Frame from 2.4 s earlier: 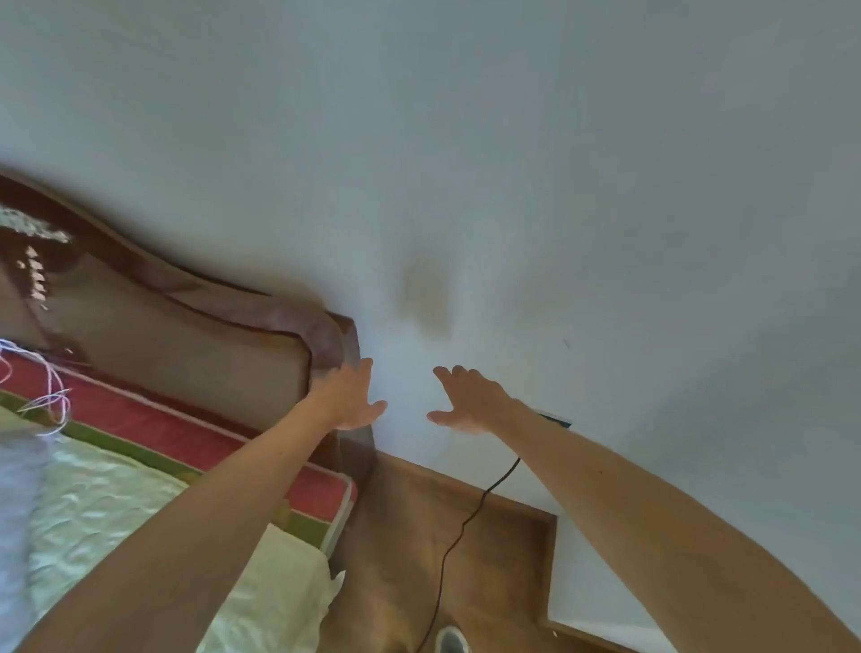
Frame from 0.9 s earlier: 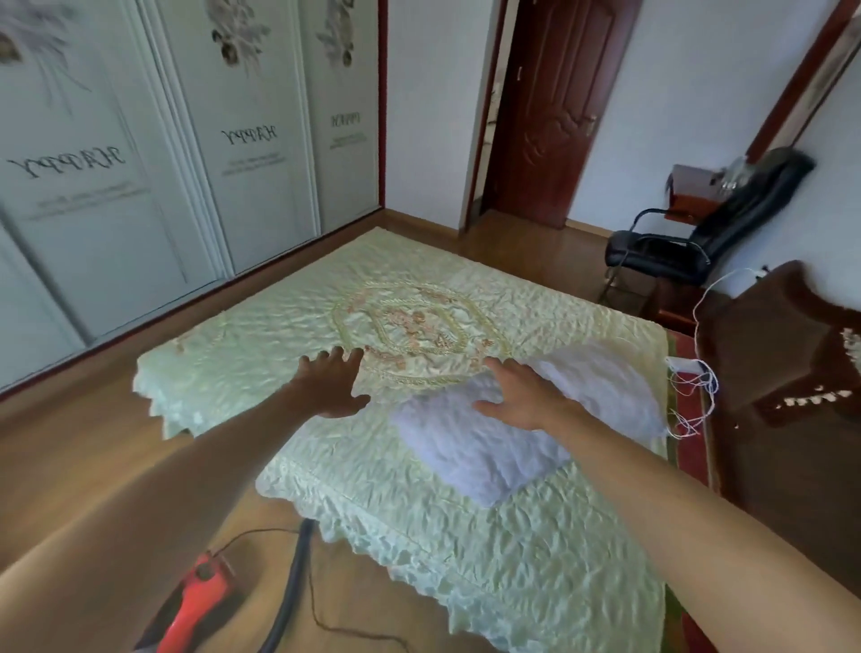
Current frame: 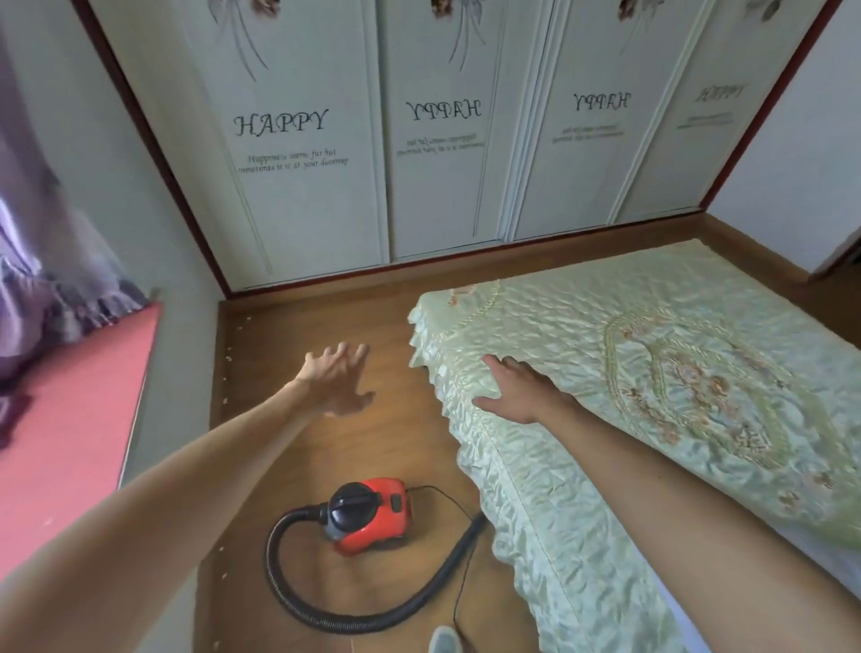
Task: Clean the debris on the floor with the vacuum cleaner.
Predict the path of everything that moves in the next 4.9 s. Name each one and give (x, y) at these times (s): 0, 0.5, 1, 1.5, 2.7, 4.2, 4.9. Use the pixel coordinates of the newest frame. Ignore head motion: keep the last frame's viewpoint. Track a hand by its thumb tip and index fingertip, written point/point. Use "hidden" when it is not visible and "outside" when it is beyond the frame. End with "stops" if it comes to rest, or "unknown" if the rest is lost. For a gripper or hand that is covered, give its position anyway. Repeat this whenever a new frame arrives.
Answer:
black ribbed vacuum hose: (330, 622) (330, 622) (330, 622) (330, 622) outside (306, 591) outside
left hand: (377, 393)/(365, 344) (395, 443)/(380, 414) (404, 535)/(393, 511) (392, 593)/(381, 578) outside/(382, 638) (337, 616)/(326, 607) outside
right hand: (474, 399)/(487, 357) (457, 442)/(462, 418) (460, 531)/(467, 517) (440, 567)/(447, 558) (420, 595)/(429, 596) (273, 572)/(254, 549) outside

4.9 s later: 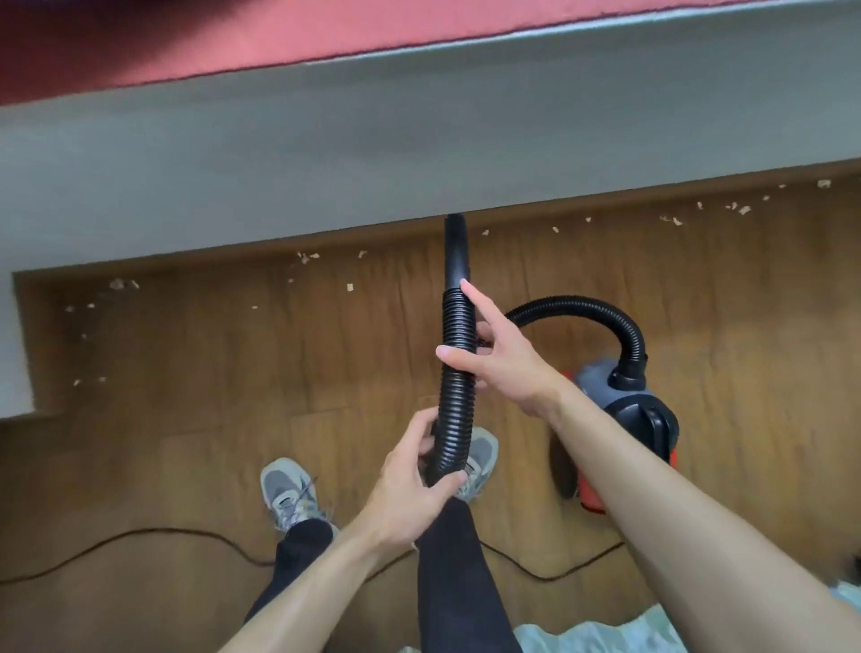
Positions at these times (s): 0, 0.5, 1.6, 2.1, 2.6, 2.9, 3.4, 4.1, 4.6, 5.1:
black ribbed vacuum hose: (452, 438) (305, 476) (224, 534) (288, 531) (372, 536) (416, 534) (466, 525) (467, 522) (426, 522) (330, 537)
red canister vacuum cleaner body: (626, 431) (626, 431) (626, 431) (626, 431) (626, 431) (626, 431) (585, 448) (572, 441) (600, 429) (600, 429)
left hand: (466, 470)/(457, 409) (304, 499)/(274, 416) (210, 490)/(180, 437) (296, 469)/(278, 417) (364, 473)/(358, 427) (422, 475)/(431, 433) (496, 463)/(508, 422) (513, 454)/(527, 418) (440, 456)/(448, 413) (331, 481)/(318, 431)
right hand: (438, 351)/(459, 279) (284, 373)/(281, 331) (175, 403)/(166, 373) (334, 419)/(361, 386) (557, 501)/(577, 509) (616, 491)/(628, 505) (630, 468)/(642, 483) (630, 472)/(626, 475) (494, 385)/(508, 349) (297, 418)/(296, 361)

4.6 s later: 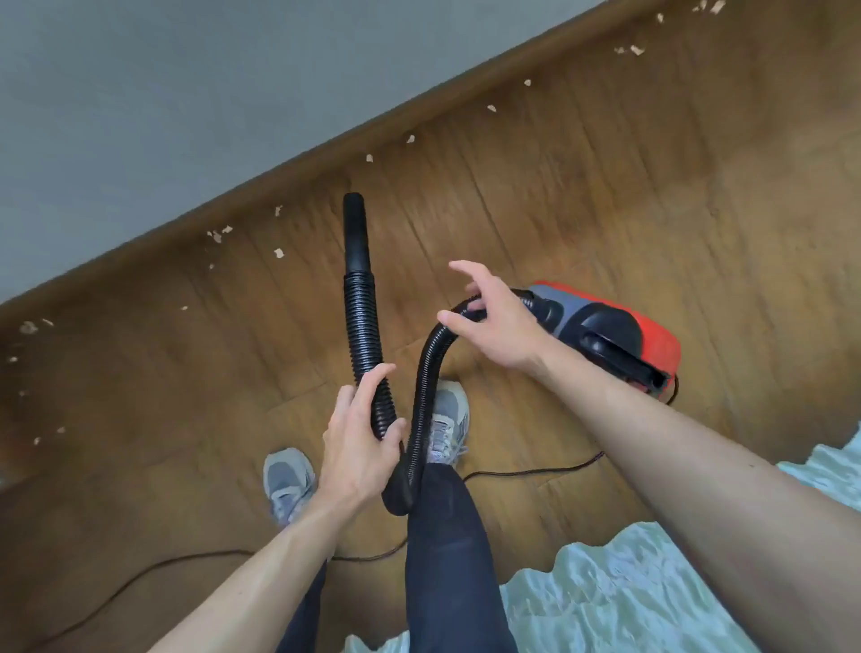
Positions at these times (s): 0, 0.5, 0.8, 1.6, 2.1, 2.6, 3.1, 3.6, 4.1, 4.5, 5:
black ribbed vacuum hose: (398, 495) (290, 544) (219, 578) (45, 605) (62, 559) (67, 544) (54, 530) (45, 527) (33, 508) (35, 491) (37, 499)
left hand: (402, 415)/(396, 363) (283, 480)/(247, 429) (199, 527)/(149, 482) (11, 569)/outside (12, 532)/outside (30, 526)/(8, 513) (25, 513)/outside (12, 506)/outside (3, 488)/outside outside outside
right hand: (440, 314)/(449, 264) (218, 421)/(199, 356) (139, 470)/(118, 418) outside (6, 499)/outside (25, 498)/(9, 498) (10, 505)/(8, 493) (1, 490)/outside outside outside outside

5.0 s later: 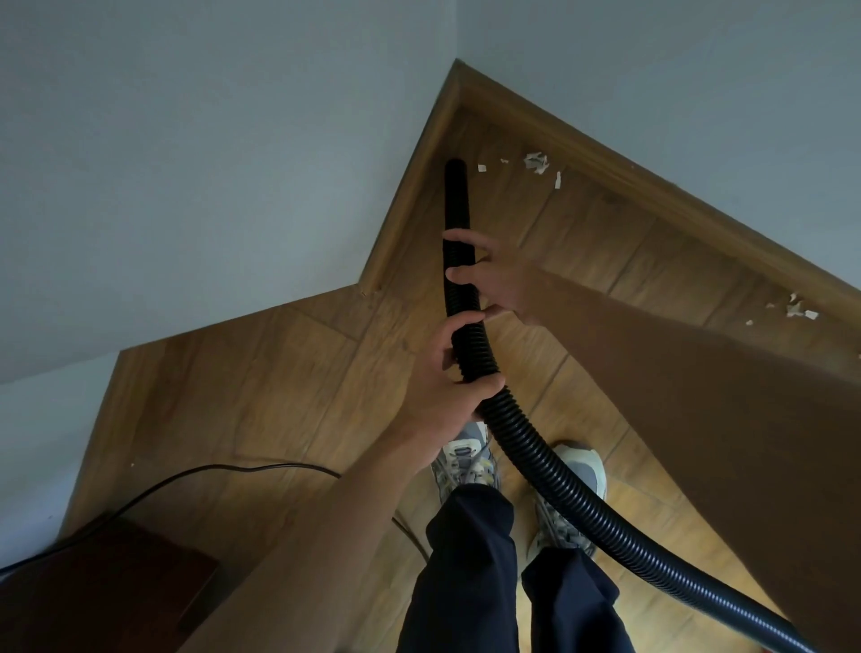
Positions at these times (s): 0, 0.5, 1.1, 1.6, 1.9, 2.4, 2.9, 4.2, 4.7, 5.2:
black ribbed vacuum hose: (581, 508) (591, 534) (606, 547) (599, 580) (606, 595) (634, 645) outside outside outside outside
left hand: (506, 383)/(492, 321) (532, 391)/(526, 320) (558, 385)/(555, 313) (567, 415)/(571, 344) (587, 426)/(592, 350) (613, 488)/(625, 414) (670, 564)/(688, 496) (756, 567)/(799, 513) (765, 553)/(816, 505) (789, 549)/(843, 504)
right hand: (448, 274)/(439, 233) (488, 275)/(485, 233) (518, 268)/(518, 225) (533, 296)/(532, 254) (553, 298)/(553, 257) (590, 355)/(592, 315) (652, 424)/(657, 385) (764, 438)/(770, 393) (774, 429)/(779, 383) (803, 428)/(809, 383)

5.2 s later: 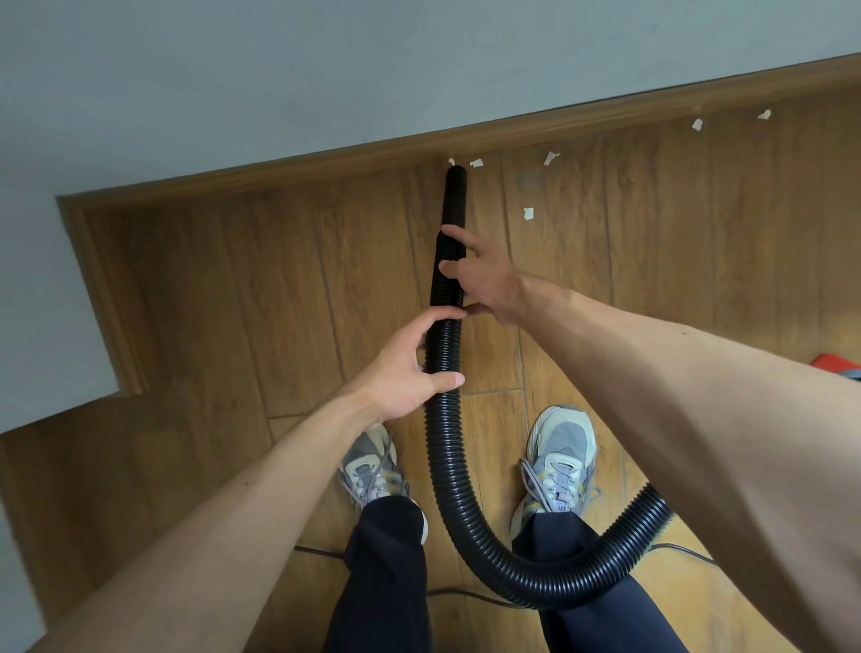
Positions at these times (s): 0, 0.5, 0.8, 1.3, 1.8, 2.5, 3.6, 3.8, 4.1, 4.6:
black ribbed vacuum hose: (484, 556) (488, 550) (496, 552) (487, 582) (495, 583) (516, 560) (596, 552) (613, 554) (615, 525) (596, 471)
left hand: (463, 380)/(472, 314) (469, 370)/(479, 305) (493, 371)/(509, 306) (483, 411)/(505, 345) (501, 409)/(528, 347) (531, 370)/(549, 304) (683, 378)/(729, 316) (710, 375)/(750, 307) (705, 342)/(747, 278) (679, 297)/(716, 245)
right hand: (446, 270)/(443, 229) (451, 261)/(447, 219) (480, 262)/(478, 219) (480, 296)/(482, 255) (507, 297)/(511, 258) (511, 259)/(519, 217) (691, 246)/(704, 202) (704, 234)/(719, 188) (714, 206)/(728, 164) (691, 187)/(706, 149)

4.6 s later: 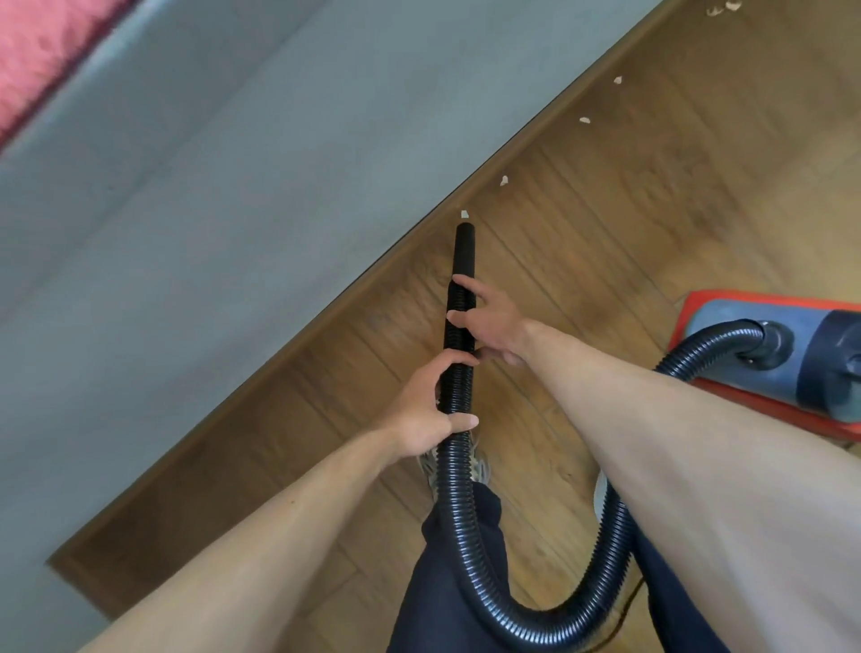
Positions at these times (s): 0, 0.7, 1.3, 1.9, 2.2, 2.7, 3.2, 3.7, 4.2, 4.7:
black ribbed vacuum hose: (484, 592) (504, 543) (520, 516) (535, 478) (535, 451) (533, 393) (548, 366) (558, 330) (613, 278) (676, 258)
red canister vacuum cleaner body: (800, 357) (800, 357) (800, 357) (822, 319) (847, 308) outside (789, 281) outside outside outside
left hand: (476, 417)/(480, 363) (507, 397)/(508, 343) (533, 365)/(535, 315) (564, 339)/(573, 290) (582, 315)/(592, 269) (609, 269)/(624, 224) (639, 243)/(654, 200) (669, 207)/(682, 164) (751, 163)/(773, 113) (842, 99)/outside
right hand: (452, 316)/(452, 276) (471, 305)/(462, 268) (497, 276)/(488, 239) (535, 253)/(526, 217) (558, 230)/(551, 195) (593, 186)/(588, 156) (617, 165)/(609, 133) (641, 133)/(632, 102) (728, 83)/(720, 50) outside

